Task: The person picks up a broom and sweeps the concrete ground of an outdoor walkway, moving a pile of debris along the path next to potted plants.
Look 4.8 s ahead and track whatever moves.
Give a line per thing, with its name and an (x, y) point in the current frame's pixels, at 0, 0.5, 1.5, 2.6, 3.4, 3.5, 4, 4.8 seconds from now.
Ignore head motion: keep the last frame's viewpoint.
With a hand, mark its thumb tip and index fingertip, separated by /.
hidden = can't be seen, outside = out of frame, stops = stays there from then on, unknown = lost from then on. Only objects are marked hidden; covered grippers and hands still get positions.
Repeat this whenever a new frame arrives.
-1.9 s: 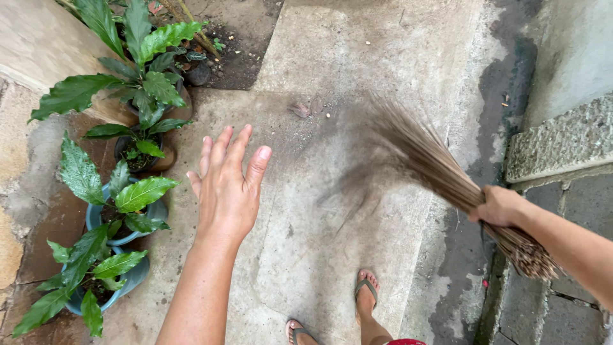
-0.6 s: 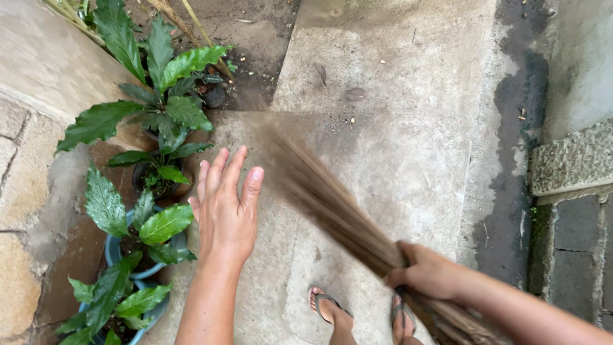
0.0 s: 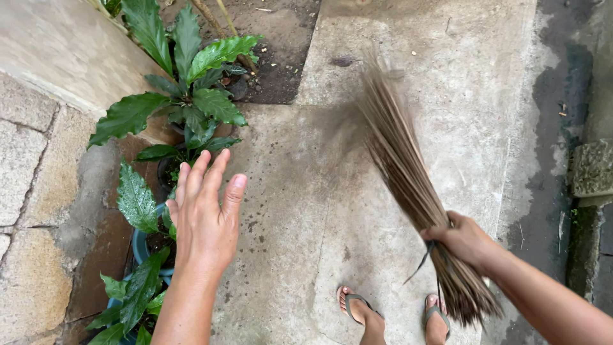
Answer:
brown stick broom: (417, 192) (271, 250) (287, 232) (316, 144) (349, 136) (323, 152) (375, 154) (306, 202)
left hand: (244, 179)/(225, 153) (185, 210)/(172, 184) (212, 186)/(196, 170) (253, 102)/(232, 94) (269, 96)/(248, 84) (271, 94)/(250, 82) (268, 103)/(249, 95) (223, 149)/(207, 139)
right hand: (424, 234)/(436, 229) (286, 266)/(287, 279) (305, 270)/(300, 273) (318, 156)/(319, 168) (370, 178)/(373, 171) (360, 199)/(358, 196) (386, 171)/(394, 178) (312, 215)/(314, 223)

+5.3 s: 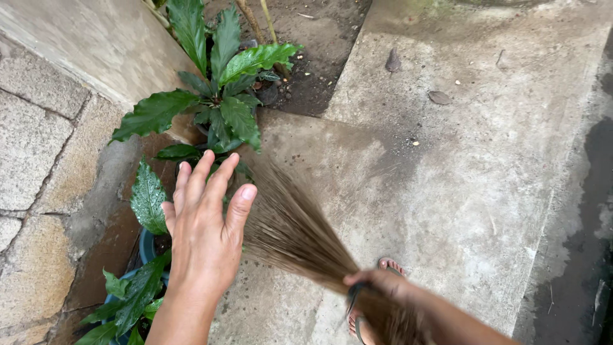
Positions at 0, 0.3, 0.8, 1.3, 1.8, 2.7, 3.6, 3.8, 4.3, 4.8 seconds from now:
brown stick broom: (321, 254) (386, 200) (376, 238) (430, 165) (515, 235) (497, 201) (440, 219) (461, 177) (572, 110) (569, 158)
left hand: (252, 187)/(233, 159) (270, 184)/(250, 154) (335, 128)/(306, 105) (390, 103)/(354, 86) (439, 89)/(400, 74) (472, 79)/(428, 65) (447, 93)/(402, 86) (459, 75)/(414, 68) (507, 40)/(464, 24) (461, 4)/outside
right hand: (353, 279)/(353, 289) (395, 220)/(396, 234) (401, 262)/(398, 270) (451, 182)/(453, 183) (579, 253)/(558, 248) (547, 236)/(528, 224) (482, 238)/(473, 238) (497, 198)/(501, 201) (603, 136)/(596, 141) (532, 187)/(557, 198)

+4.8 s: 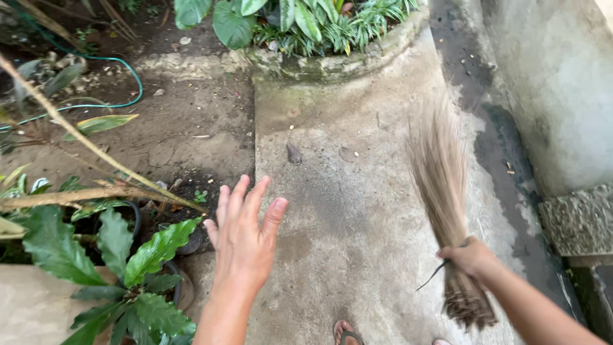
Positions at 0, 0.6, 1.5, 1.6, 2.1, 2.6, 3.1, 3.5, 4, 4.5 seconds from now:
brown stick broom: (448, 216) (424, 232) (373, 219) (418, 224) (378, 222) (473, 157) (401, 178) (466, 101) (386, 118) (456, 46)
left hand: (283, 203)/(265, 181) (266, 183)/(256, 162) (277, 176)/(267, 155) (276, 171)/(266, 151) (290, 142)/(278, 127) (328, 95)/(313, 88) (338, 66)/(322, 62) (329, 27)/(318, 21) outside outside
right hand: (439, 254)/(461, 251) (435, 282)/(447, 270) (386, 260)/(390, 255) (424, 263)/(437, 253) (385, 272)/(397, 256) (485, 201)/(491, 176) (436, 214)/(429, 193) (494, 147)/(503, 123) (432, 148)/(422, 127) (498, 75)/(493, 52)

